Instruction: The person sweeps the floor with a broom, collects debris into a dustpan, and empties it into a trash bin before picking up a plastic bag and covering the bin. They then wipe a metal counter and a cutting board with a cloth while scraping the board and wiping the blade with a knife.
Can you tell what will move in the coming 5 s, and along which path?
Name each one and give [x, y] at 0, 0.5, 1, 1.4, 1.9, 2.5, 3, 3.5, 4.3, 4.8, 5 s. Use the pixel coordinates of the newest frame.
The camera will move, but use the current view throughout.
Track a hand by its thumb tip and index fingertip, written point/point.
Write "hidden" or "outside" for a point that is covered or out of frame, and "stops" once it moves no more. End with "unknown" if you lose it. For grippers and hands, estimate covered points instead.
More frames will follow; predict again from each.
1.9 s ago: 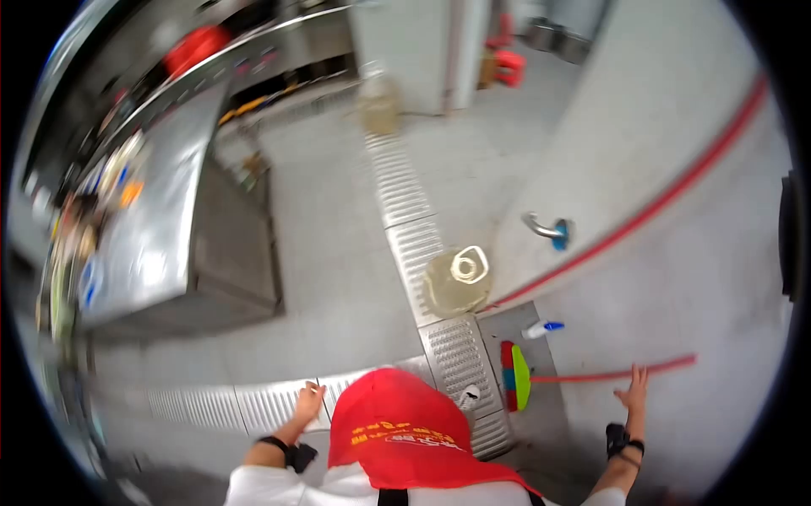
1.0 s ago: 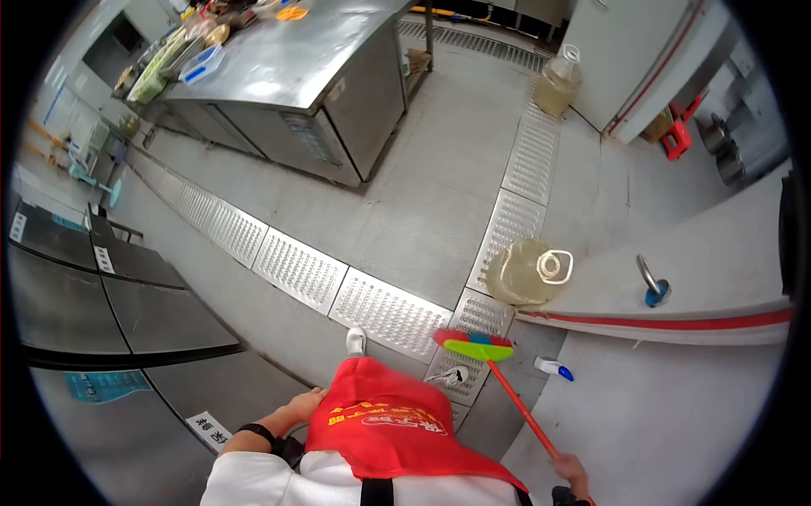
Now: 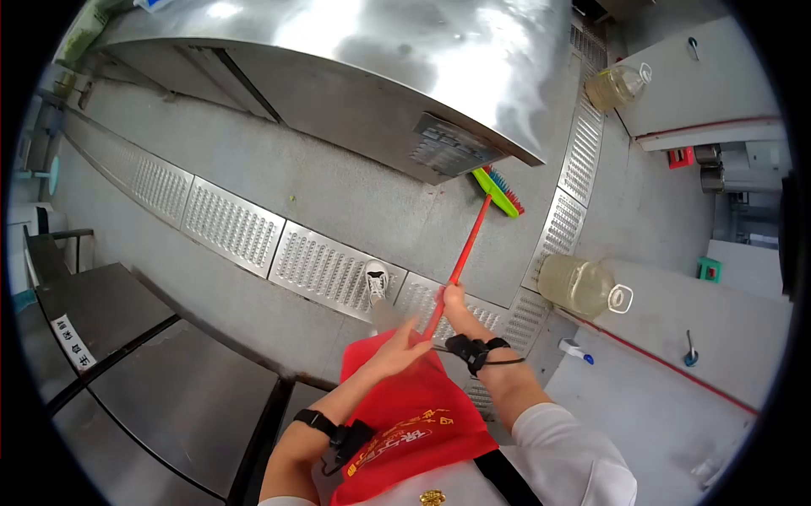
green broom with red handle: [469, 244] [422, 234] [277, 250] [290, 261] [263, 259] [208, 230] [275, 186] [310, 172] [287, 237] [282, 240] [287, 234]
left hand: [432, 347]/[422, 332] [342, 356]/[344, 349] [191, 368]/[184, 362] [227, 321]/[224, 317] [201, 337]/[197, 334] [223, 355]/[223, 355] [324, 288]/[321, 286] [319, 241]/[318, 241] [262, 351]/[259, 353] [265, 344]/[261, 344] [265, 356]/[261, 357]
right hand: [448, 280]/[447, 280] [417, 279]/[417, 282] [240, 306]/[242, 310] [300, 287]/[297, 291] [260, 296]/[259, 300] [221, 293]/[227, 290] [290, 232]/[295, 228] [319, 188]/[322, 186] [270, 293]/[274, 298] [274, 287]/[276, 293] [268, 299]/[270, 303]

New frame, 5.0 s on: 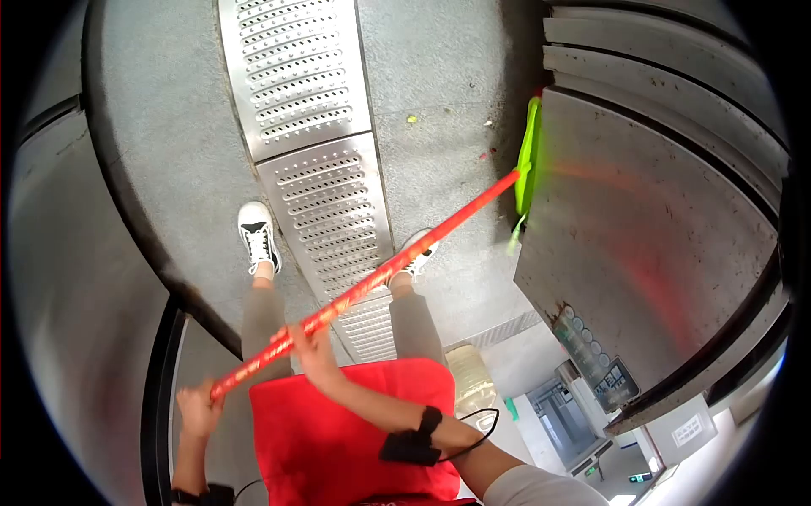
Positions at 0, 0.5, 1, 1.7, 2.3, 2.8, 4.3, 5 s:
green broom with red handle: [418, 247] [477, 151] [509, 192] [411, 275] [401, 283] [485, 200] [436, 267] [469, 262]
left hand: [225, 389]/[217, 388] [381, 235]/[373, 230] [431, 239]/[430, 235] [202, 410]/[197, 408] [195, 423]/[188, 422] [366, 239]/[364, 235] [257, 481]/[246, 475] [308, 463]/[291, 453]
right hand: [295, 319]/[291, 324] [442, 167]/[445, 170] [495, 191]/[494, 196] [304, 326]/[301, 330] [279, 340]/[279, 342] [453, 200]/[448, 203] [313, 376]/[319, 369] [367, 319]/[371, 315]

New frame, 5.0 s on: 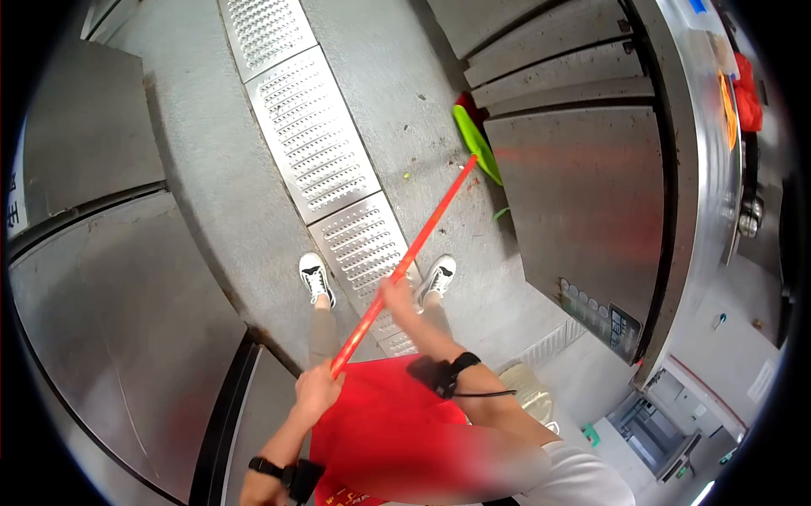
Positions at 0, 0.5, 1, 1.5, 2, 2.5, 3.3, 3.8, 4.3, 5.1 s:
green broom with red handle: [424, 234] [421, 338] [564, 408] [584, 391] [601, 362] [599, 331] [593, 320] [605, 344] [562, 384] [411, 357]
left hand: [338, 380]/[328, 375] [264, 487]/[253, 478] [477, 460]/[472, 442] [670, 395]/[679, 389] [691, 316]/[698, 301] [694, 310]/[694, 301] [689, 307]/[690, 298] [693, 320]/[697, 309] [534, 451]/[533, 451] [254, 446]/[262, 441]
right hand: [377, 283]/[380, 282] [334, 391]/[330, 389] [528, 411]/[524, 410] [545, 429]/[549, 424] [577, 406]/[582, 398] [582, 378]/[584, 372] [577, 374]/[579, 369] [579, 396]/[583, 389] [538, 437]/[541, 428] [498, 444]/[504, 420]

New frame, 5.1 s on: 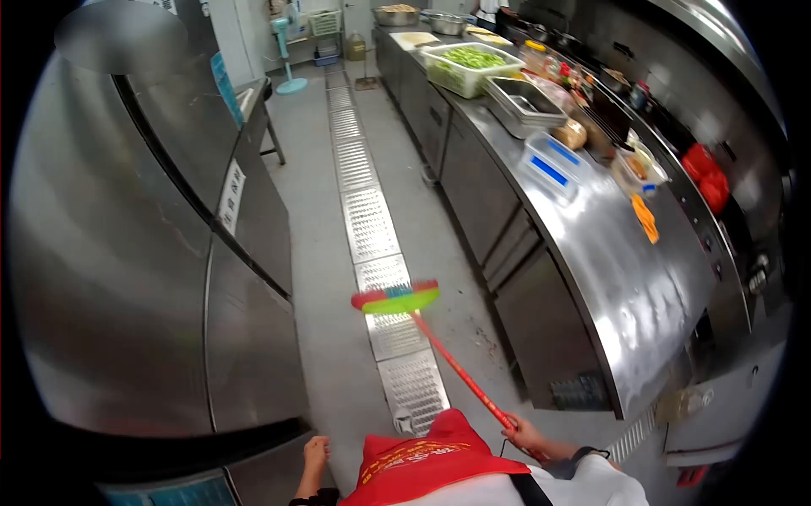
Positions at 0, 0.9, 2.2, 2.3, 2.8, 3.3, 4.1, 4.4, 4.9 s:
green broom with red handle: [450, 359] [361, 150] [359, 57] [357, 57] [374, 60] [370, 65] [371, 78] [367, 70] [367, 95]
left hand: [323, 438]/[330, 438] [274, 256]/[277, 258] [311, 58]/[311, 60] [323, 46]/[322, 48] [345, 38]/[345, 39] [362, 40]/[367, 37] [364, 41]/[363, 43] [370, 44]/[366, 45] [377, 50]/[373, 50]
right hand: [503, 433]/[505, 417] [383, 180]/[385, 183] [364, 64]/[368, 65] [363, 62]/[366, 64] [371, 62]/[373, 64] [356, 55]/[359, 57] [347, 72]/[350, 75] [341, 62]/[343, 65] [358, 91]/[358, 94]

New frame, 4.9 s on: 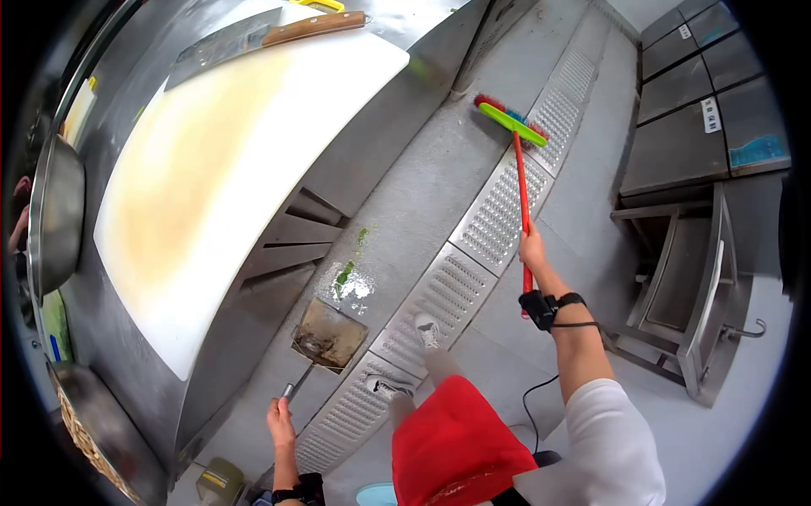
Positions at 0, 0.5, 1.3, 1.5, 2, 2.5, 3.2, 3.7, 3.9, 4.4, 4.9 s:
green broom with red handle: [523, 192] [468, 302] [383, 437] [391, 398] [387, 434] [413, 411] [396, 421] [478, 401] [568, 348] [641, 178] [614, 75]
long-handled metal dustpan: [327, 339] [326, 337] [321, 326] [328, 336] [320, 337] [324, 361] [325, 360] [338, 344] [369, 308] [470, 174] [495, 134]
left hand: [283, 398]/[287, 412] [277, 388]/[282, 396] [288, 392]/[291, 388] [277, 404]/[282, 401] [277, 406]/[282, 403] [284, 431]/[289, 433] [283, 431]/[287, 435] [317, 431]/[319, 447] [377, 391]/[374, 414] [554, 121]/[553, 139] [566, 53]/[570, 65]
right hand: [523, 235]/[527, 223] [514, 380]/[517, 357] [441, 494]/[440, 475] [437, 463]/[440, 445] [448, 488]/[446, 470] [450, 473]/[453, 454] [442, 475]/[439, 456] [526, 471]/[530, 456] [572, 424]/[572, 424] [649, 259]/[651, 246] [635, 113]/[632, 105]

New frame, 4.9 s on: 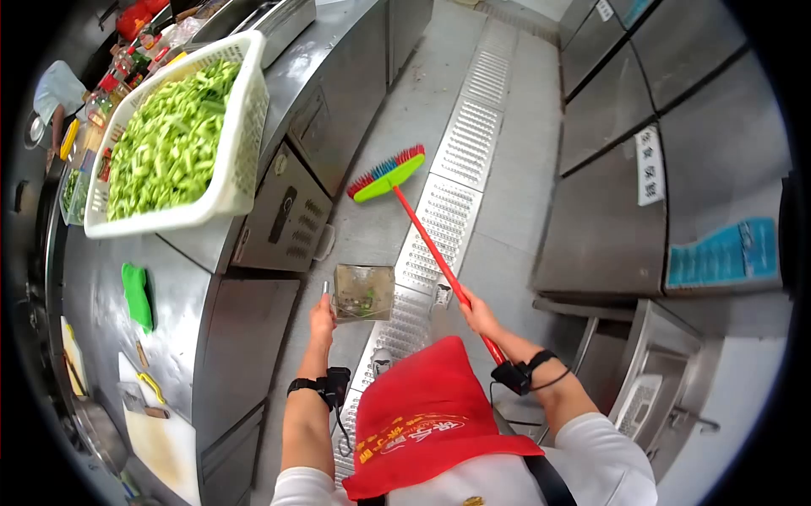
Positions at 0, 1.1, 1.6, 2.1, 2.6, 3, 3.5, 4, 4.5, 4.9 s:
green broom with red handle: [431, 247] [522, 132] [525, 53] [490, 13] [480, 34] [480, 15] [479, 30] [483, 28] [481, 47] [483, 30]
long-handled metal dustpan: [361, 293] [423, 136] [434, 54] [448, 26] [447, 25] [441, 17] [433, 23] [434, 26] [431, 28] [425, 27]
left hand: [325, 295]/[330, 312] [376, 138]/[379, 152] [415, 49]/[415, 61] [436, 22]/[436, 29] [436, 21]/[436, 27] [435, 14]/[432, 23] [429, 20]/[426, 30] [429, 22]/[425, 33] [431, 23]/[428, 34] [424, 25]/[421, 35]
right hand: [461, 304]/[463, 284] [563, 186]/[560, 180] [552, 77]/[553, 79] [501, 23]/[500, 24] [507, 43]/[504, 43] [499, 27]/[497, 26] [508, 40]/[504, 37] [521, 36]/[517, 36] [504, 57]/[503, 56] [509, 34]/[509, 40]

